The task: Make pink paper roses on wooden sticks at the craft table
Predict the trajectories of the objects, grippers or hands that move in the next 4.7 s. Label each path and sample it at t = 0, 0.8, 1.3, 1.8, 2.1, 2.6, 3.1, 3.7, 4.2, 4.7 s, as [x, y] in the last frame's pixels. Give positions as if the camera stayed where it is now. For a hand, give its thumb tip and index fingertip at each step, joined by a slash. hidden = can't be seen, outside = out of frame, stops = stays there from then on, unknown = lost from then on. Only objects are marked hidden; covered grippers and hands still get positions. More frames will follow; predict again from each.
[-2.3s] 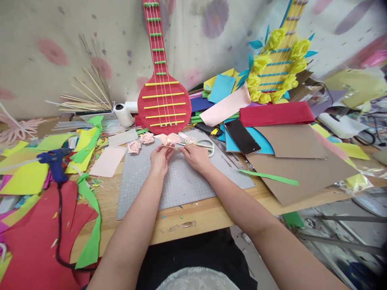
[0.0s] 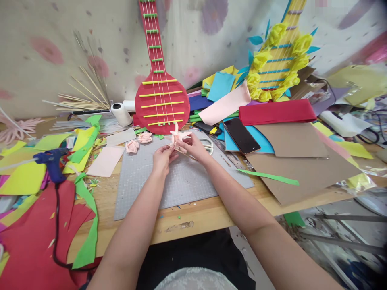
pink folded paper flower: [178, 139] [168, 137] [168, 137] [167, 136] [175, 138] [176, 139] [169, 140] stops
thin wooden stick: [184, 154] [179, 149] [179, 147] [181, 153] [184, 158] [186, 159] [183, 157] [177, 148] [178, 146] [179, 145]
left hand: [175, 146]/[171, 147] [165, 141]/[167, 141] [167, 144]/[166, 144] [166, 145]/[167, 142] [172, 147]/[175, 144] [173, 148]/[175, 145] [168, 145]/[167, 143] [167, 143]/[165, 144] stops
right hand: [177, 142]/[182, 137] [176, 149]/[182, 152] [178, 148]/[183, 153] [185, 138]/[181, 140] [177, 147]/[179, 140] [180, 146]/[183, 140] [180, 149]/[183, 147] [177, 151]/[182, 153] [179, 148]/[182, 152] [180, 148]/[184, 152]

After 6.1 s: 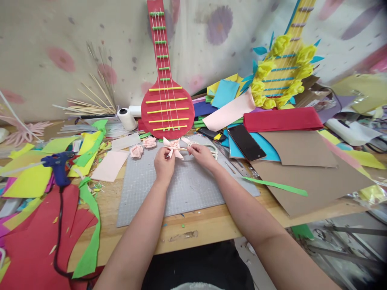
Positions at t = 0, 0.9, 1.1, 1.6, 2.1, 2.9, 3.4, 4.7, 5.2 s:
left hand: [174, 151]/[172, 154] [171, 150]/[170, 153] [171, 150]/[171, 153] [170, 150]/[169, 152] [169, 151]/[160, 149] [168, 148]/[158, 151] [173, 151]/[160, 152] [169, 150]/[159, 148] [171, 152]/[163, 147]
right hand: [187, 148]/[190, 155] [182, 151]/[185, 155] [182, 151]/[185, 155] [181, 152]/[182, 156] [180, 154]/[181, 158] [180, 155]/[182, 159] [181, 156]/[184, 160] [182, 154]/[186, 153] [184, 154]/[183, 154]

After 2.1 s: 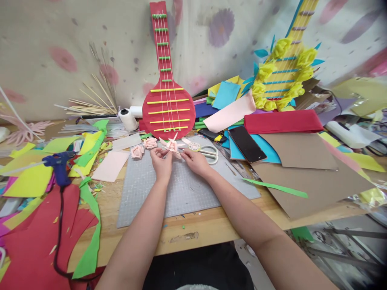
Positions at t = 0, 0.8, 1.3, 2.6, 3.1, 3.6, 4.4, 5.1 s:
thin wooden stick: [180, 152] [180, 155] [182, 156] [187, 147] [183, 147] [184, 142] [186, 142] [174, 158]
left hand: [170, 152]/[161, 150] [169, 149]/[159, 152] [174, 152]/[161, 153] [170, 151]/[160, 148] [172, 153]/[164, 148] [175, 156]/[173, 148] stops
right hand: [181, 155]/[182, 159] [181, 156]/[183, 160] [182, 157]/[185, 161] [183, 156]/[186, 154] [185, 155]/[184, 155] [187, 152]/[187, 153] [189, 152]/[188, 151] [177, 159]/[182, 146]

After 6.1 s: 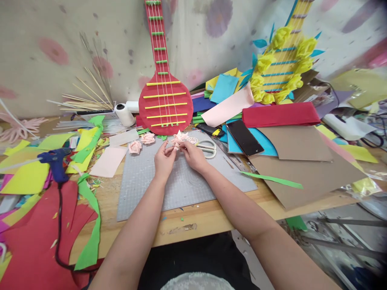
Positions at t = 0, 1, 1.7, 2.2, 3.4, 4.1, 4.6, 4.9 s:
thin wooden stick: [174, 147] [180, 146] [182, 143] [181, 143] [180, 143] [182, 145] [181, 146] [184, 144]
left hand: [175, 150]/[168, 139] [179, 148]/[177, 139] [177, 145]/[179, 137] [179, 146]/[178, 135] [176, 148]/[173, 137] [176, 148]/[174, 140] [176, 149]/[177, 148] [177, 148]/[178, 147]

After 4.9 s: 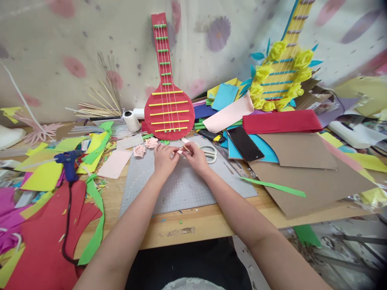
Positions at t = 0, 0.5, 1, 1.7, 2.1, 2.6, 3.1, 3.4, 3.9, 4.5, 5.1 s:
pink folded paper flower: [180, 151] [179, 154] [179, 158] [187, 143] [189, 139] [179, 141] [180, 144] [181, 146] [179, 145] [178, 149] [181, 146]
thin wooden stick: [185, 148] [184, 146] [183, 150] [196, 165] [193, 143] [191, 149] [195, 146] [197, 145] [195, 144] [191, 147] [192, 146]
right hand: [183, 152]/[183, 148] [182, 152]/[182, 149] [182, 153]/[182, 150] [186, 146]/[187, 148] [188, 145]/[191, 141] [186, 151]/[187, 144] [186, 150]/[187, 147] [188, 148]/[190, 145] [187, 149]/[188, 145] [185, 151]/[184, 149] [187, 152]/[186, 150]

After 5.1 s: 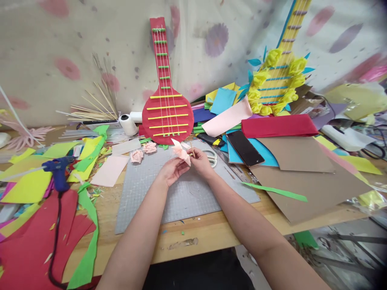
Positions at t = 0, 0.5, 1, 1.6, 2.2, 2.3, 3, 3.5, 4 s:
pink folded paper flower: [181, 151] [181, 150] [169, 149] [172, 150] [177, 149] [177, 150] [179, 150] [184, 147] [183, 149]
thin wooden stick: [193, 151] [191, 152] [181, 154] [170, 162] [183, 159] [187, 158] [190, 162] hidden hidden
left hand: [183, 158]/[185, 156] [181, 159]/[182, 155] [168, 152]/[169, 152] [172, 154]/[171, 155] [176, 156]/[177, 152] [179, 156]/[179, 152] [182, 156]/[182, 154] [183, 156]/[184, 154] [182, 154]/[179, 153]
right hand: [188, 157]/[186, 155] [187, 156]/[184, 154] [186, 155]/[183, 156] [176, 165]/[171, 163] [183, 159]/[186, 156] [185, 159]/[188, 155] [183, 159]/[186, 155] [180, 152]/[184, 143] [181, 159]/[184, 145]

